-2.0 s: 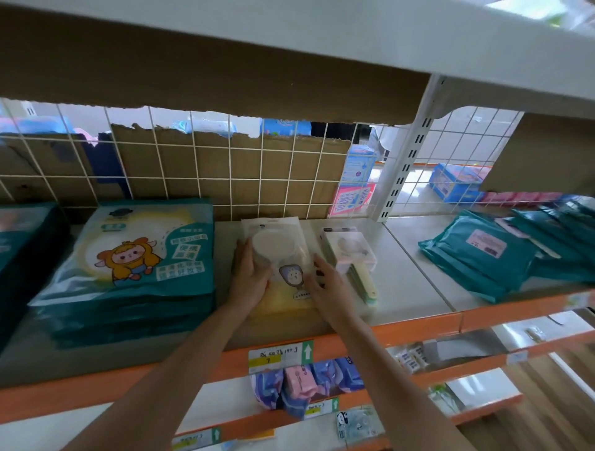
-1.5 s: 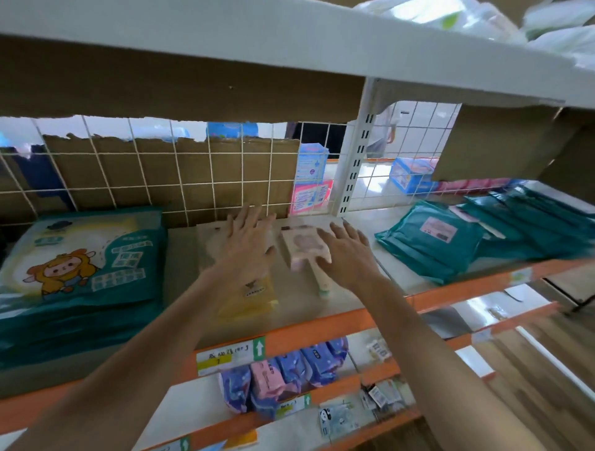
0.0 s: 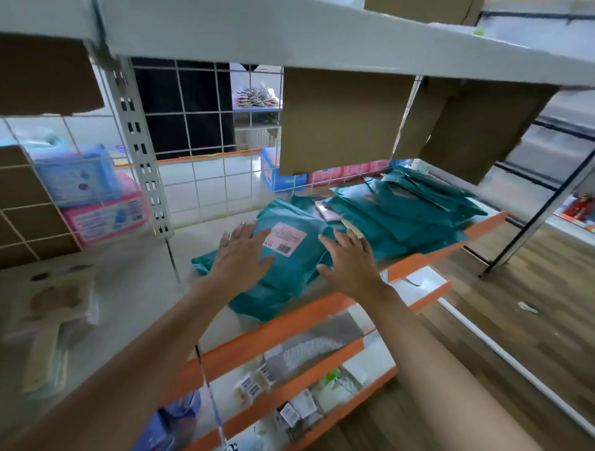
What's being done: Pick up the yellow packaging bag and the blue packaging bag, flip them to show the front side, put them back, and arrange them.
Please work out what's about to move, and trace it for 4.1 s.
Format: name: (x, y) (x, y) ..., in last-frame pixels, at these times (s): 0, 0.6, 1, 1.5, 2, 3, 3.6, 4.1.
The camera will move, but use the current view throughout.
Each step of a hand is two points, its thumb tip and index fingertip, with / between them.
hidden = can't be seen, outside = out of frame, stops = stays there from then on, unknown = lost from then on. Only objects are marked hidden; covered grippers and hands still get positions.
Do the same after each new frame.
teal bag with orange mirror and pink label: (430, 189) (430, 189) (430, 189) (430, 189) (430, 188) (431, 181) (431, 186) (418, 193)
teal bag with pale blue mirror and white label: hidden hidden hidden hidden hidden (450, 198) (446, 194) (396, 208)
left hand: (274, 252)/(269, 221) (360, 228)/(349, 202) (365, 216)/(354, 193) (379, 197)/(366, 177) (396, 192)/(380, 177) (432, 186)/(408, 186) (414, 184)/(419, 183) (373, 198)/(367, 194)
right hand: (317, 261)/(321, 228) (386, 227)/(384, 205) (389, 217)/(388, 195) (396, 194)/(388, 175) (418, 183)/(416, 176) (445, 167)/(449, 170) (446, 173)/(452, 173) (445, 189)/(447, 190)

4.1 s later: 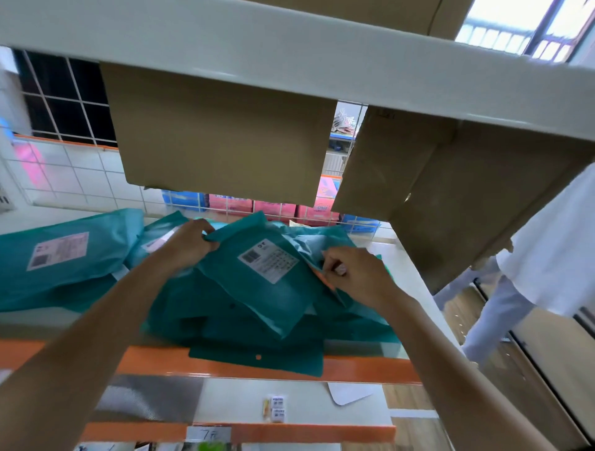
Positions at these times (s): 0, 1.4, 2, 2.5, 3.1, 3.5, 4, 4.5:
teal bag with orange mirror and pink label: (327, 265) (340, 294) (318, 274) (220, 276) (109, 259) outside outside outside
teal bag with pale blue mirror and white label: (263, 272) (238, 279) (110, 258) outside outside outside outside outside
left hand: (216, 244)/(215, 236) (222, 255)/(222, 248) (139, 216)/(150, 209) outside outside outside outside outside
right hand: (319, 271)/(326, 274) (338, 275)/(349, 270) (300, 234)/(309, 223) (168, 232)/(167, 225) (33, 217)/(45, 203) outside outside outside

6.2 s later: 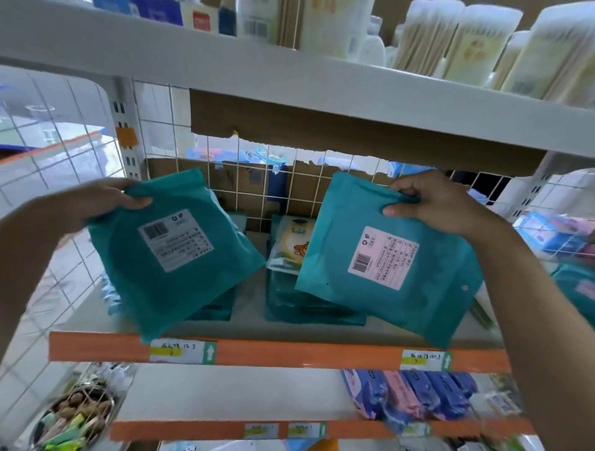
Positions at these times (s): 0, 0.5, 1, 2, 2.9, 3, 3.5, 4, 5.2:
teal bag with orange mirror and pink label: (389, 258) (393, 254) (379, 253) (337, 189) (321, 232) (322, 232) (330, 248) (325, 256) (328, 256)
right hand: (380, 212)/(379, 205) (384, 210)/(384, 206) (382, 203)/(381, 199) (432, 184)/(396, 178) (364, 236)/(358, 223) (355, 247)/(355, 231) (366, 249)/(368, 244) (361, 269)/(367, 255) (358, 293)/(373, 260)

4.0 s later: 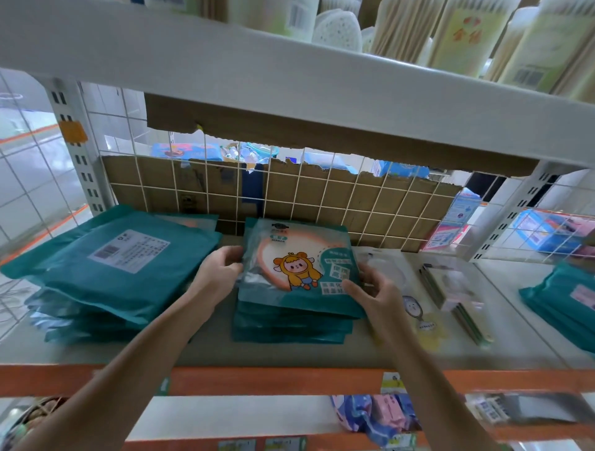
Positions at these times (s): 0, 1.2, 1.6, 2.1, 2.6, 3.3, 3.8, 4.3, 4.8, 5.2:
teal bag with pale blue mirror and white label: (116, 260) (116, 260) (116, 260) (116, 260) (116, 260) (116, 260) (98, 209) (70, 200) (68, 235) (71, 243)
left hand: (241, 263)/(243, 246) (276, 309)/(249, 255) (272, 309)/(248, 257) (254, 284)/(253, 243) (147, 285)/(149, 249) (28, 314)/(56, 255) (16, 269)/outside outside (8, 267)/(28, 238) outside/(39, 245)
right hand: (338, 283)/(347, 265) (330, 316)/(353, 270) (334, 313)/(353, 275) (323, 291)/(338, 248) (236, 299)/(246, 244) (137, 313)/(138, 276) (151, 202)/(164, 206) (187, 166)/(180, 159) (166, 233)/(176, 222) (183, 259)/(181, 245)

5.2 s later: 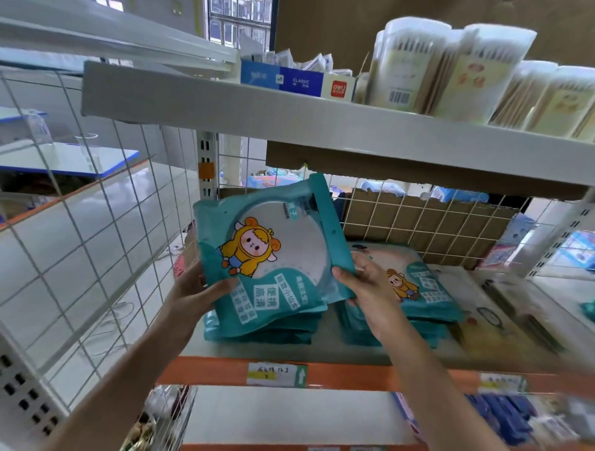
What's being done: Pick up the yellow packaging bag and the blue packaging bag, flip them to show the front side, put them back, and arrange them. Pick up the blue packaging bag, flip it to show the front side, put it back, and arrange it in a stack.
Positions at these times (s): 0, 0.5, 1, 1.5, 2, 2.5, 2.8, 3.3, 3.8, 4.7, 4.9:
teal bag with pale blue mirror and white label: (271, 256) (278, 310) (272, 275) (265, 267) (266, 276) (264, 275) (267, 274) (270, 266) (270, 266) (270, 266) hidden
left hand: (238, 291)/(236, 258) (224, 281)/(238, 269) (246, 268)/(241, 253) (238, 259)/(234, 250) (238, 269)/(222, 246) (232, 268)/(227, 248) (234, 266)/(224, 238) (237, 265)/(231, 245) (313, 281)/(312, 244) (544, 347)/(537, 310) (559, 345)/(557, 307)
right hand: (331, 270)/(331, 259) (339, 264)/(331, 254) (337, 259)/(341, 239) (309, 297)/(316, 273) (316, 301)/(322, 282) (313, 300)/(315, 280) (313, 302)/(308, 291) (322, 299)/(334, 274) (384, 322)/(399, 286) (594, 379)/outside outside

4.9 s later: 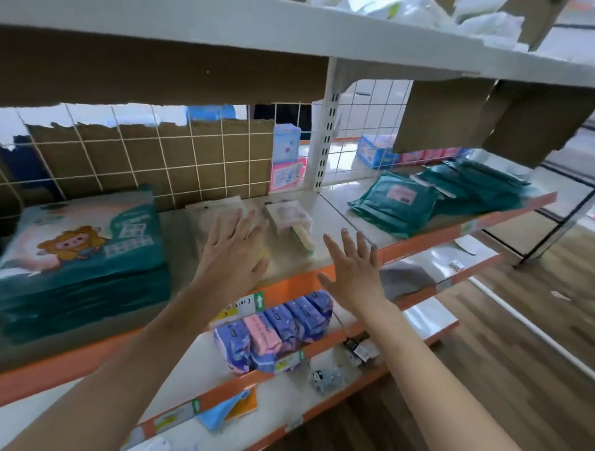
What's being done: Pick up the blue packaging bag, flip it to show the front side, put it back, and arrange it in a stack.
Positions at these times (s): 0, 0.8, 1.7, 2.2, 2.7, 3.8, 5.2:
teal bag with white barcode label: (491, 174) (491, 174) (491, 174) (491, 174) (508, 170) (480, 183) (473, 154)
left hand: (267, 255)/(266, 218) (382, 209)/(377, 187) (439, 181)/(430, 163) (441, 173)/(435, 155) (467, 169)/(457, 155) (467, 176)/(454, 167) (389, 196)/(366, 191)
right hand: (317, 266)/(327, 226) (404, 225)/(411, 198) (462, 193)/(466, 169) (463, 174)/(468, 155) (489, 164)/(489, 155) (493, 171)/(492, 177) (481, 133)/(478, 128)

